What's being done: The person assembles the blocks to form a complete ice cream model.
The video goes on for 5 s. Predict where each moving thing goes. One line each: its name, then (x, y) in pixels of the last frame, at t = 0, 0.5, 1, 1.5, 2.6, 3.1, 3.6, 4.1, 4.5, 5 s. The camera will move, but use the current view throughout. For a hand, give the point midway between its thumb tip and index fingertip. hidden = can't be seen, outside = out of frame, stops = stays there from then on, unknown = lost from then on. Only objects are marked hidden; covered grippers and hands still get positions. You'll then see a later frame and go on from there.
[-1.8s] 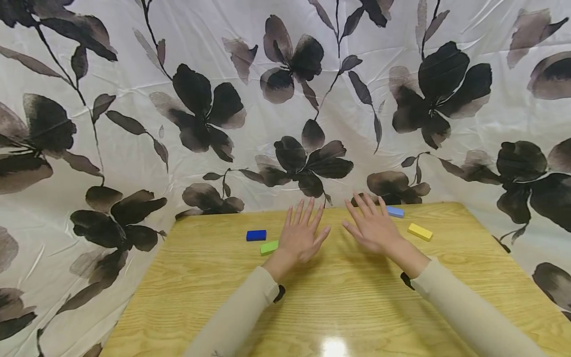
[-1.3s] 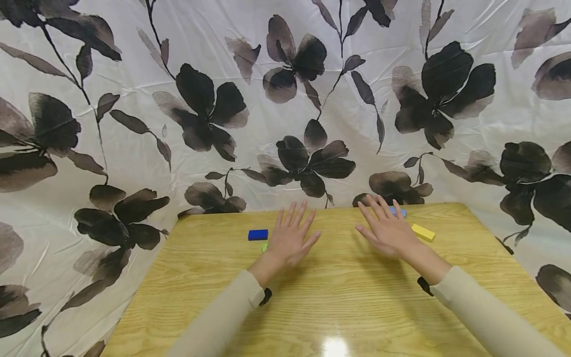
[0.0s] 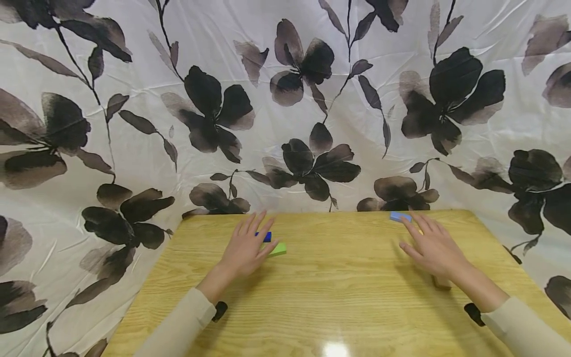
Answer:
natural wood block: (442, 283) (442, 283) (442, 283) (442, 283) (442, 273) (441, 272) (441, 274) (442, 274) (439, 273) (431, 273)
left hand: (268, 229) (258, 235) (255, 238) (257, 245) (260, 251) stops
right hand: (390, 230) (409, 236) (421, 253) (428, 267) (432, 271) (432, 277) (434, 280) (434, 280) (432, 281) (425, 278)

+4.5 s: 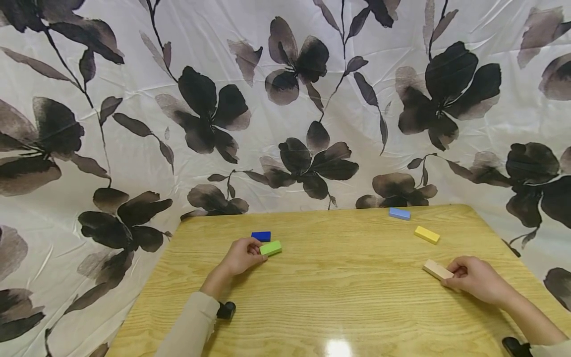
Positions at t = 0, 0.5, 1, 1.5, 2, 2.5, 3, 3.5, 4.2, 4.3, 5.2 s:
green block: (270, 248) (270, 247) (273, 247) (278, 248) (287, 247) (296, 248) (305, 249) (317, 249) (328, 251) stops
natural wood block: (438, 270) (430, 269) (423, 266) (411, 264) (390, 264) (371, 266) (359, 267) (348, 267) (342, 265) (343, 266) (338, 268)
left hand: (257, 251) (257, 250) (260, 251) (264, 251) (274, 251) (281, 251) (292, 252) (302, 252) (313, 254) stops
right hand: (432, 277) (424, 275) (415, 273) (404, 272) (384, 271) (365, 273) (354, 273) (344, 273) (338, 271) (338, 271) (333, 275)

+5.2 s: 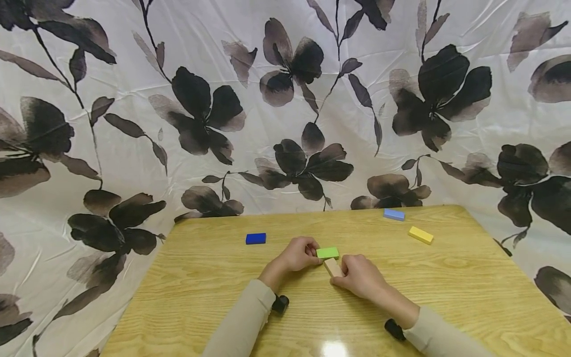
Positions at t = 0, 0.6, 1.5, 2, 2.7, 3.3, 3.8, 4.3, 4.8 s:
left hand: (312, 256) (312, 256) (314, 255) (308, 251) (260, 249) (240, 239) stops
right hand: (328, 276) (328, 278) (326, 277) (336, 273) (380, 259) (422, 238) stops

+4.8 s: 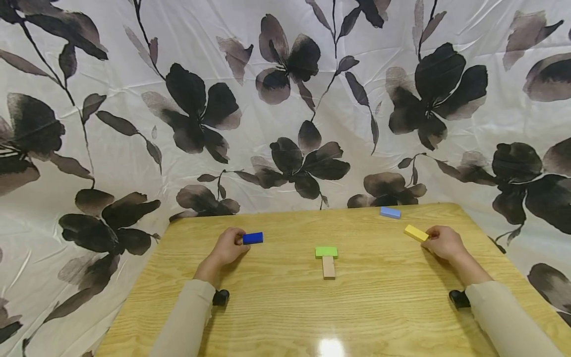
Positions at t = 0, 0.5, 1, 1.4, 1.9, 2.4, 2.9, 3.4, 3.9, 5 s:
dark blue block: (252, 238) (254, 240) (252, 241) (252, 241) (251, 242) (253, 242) (257, 242) (263, 241) (273, 240) (289, 238)
yellow block: (417, 233) (417, 234) (416, 234) (414, 234) (406, 233) (392, 234) (378, 233) (364, 236) (352, 239) (334, 241)
left hand: (240, 239) (239, 243) (239, 244) (238, 243) (237, 245) (239, 245) (243, 245) (248, 245) (259, 243) (275, 241)
right hand: (415, 237) (414, 240) (414, 240) (412, 239) (402, 238) (389, 239) (376, 239) (361, 241) (350, 242) (333, 242)

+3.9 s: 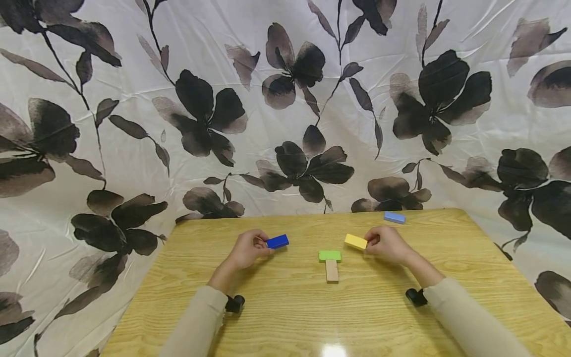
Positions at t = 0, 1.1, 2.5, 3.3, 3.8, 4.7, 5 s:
dark blue block: (277, 242) (293, 240) (309, 236) (315, 236) (317, 239) (322, 239) (324, 239)
yellow block: (356, 242) (338, 244) (332, 246) stops
left hand: (263, 245) (279, 243) (294, 239) (302, 238) (303, 240) (306, 240) (308, 240)
right hand: (354, 246) (337, 246) (331, 246) stops

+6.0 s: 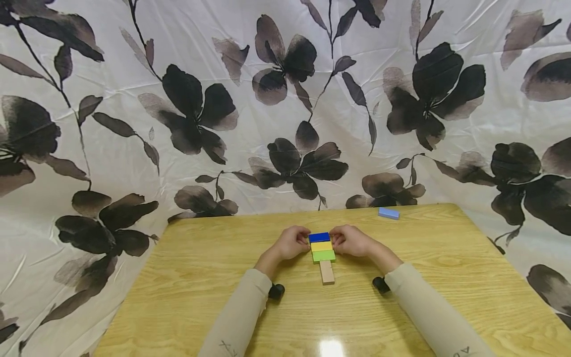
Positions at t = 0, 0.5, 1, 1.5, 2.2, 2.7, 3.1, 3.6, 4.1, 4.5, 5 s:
left hand: (302, 239) (302, 241) (303, 240) (303, 240) (303, 241) (302, 242) (298, 245) (291, 248) (305, 255) (311, 254) (311, 255)
right hand: (322, 239) (323, 240) (322, 239) (323, 239) (323, 240) (323, 240) (328, 243) (346, 244) (369, 223) (384, 215) (391, 213)

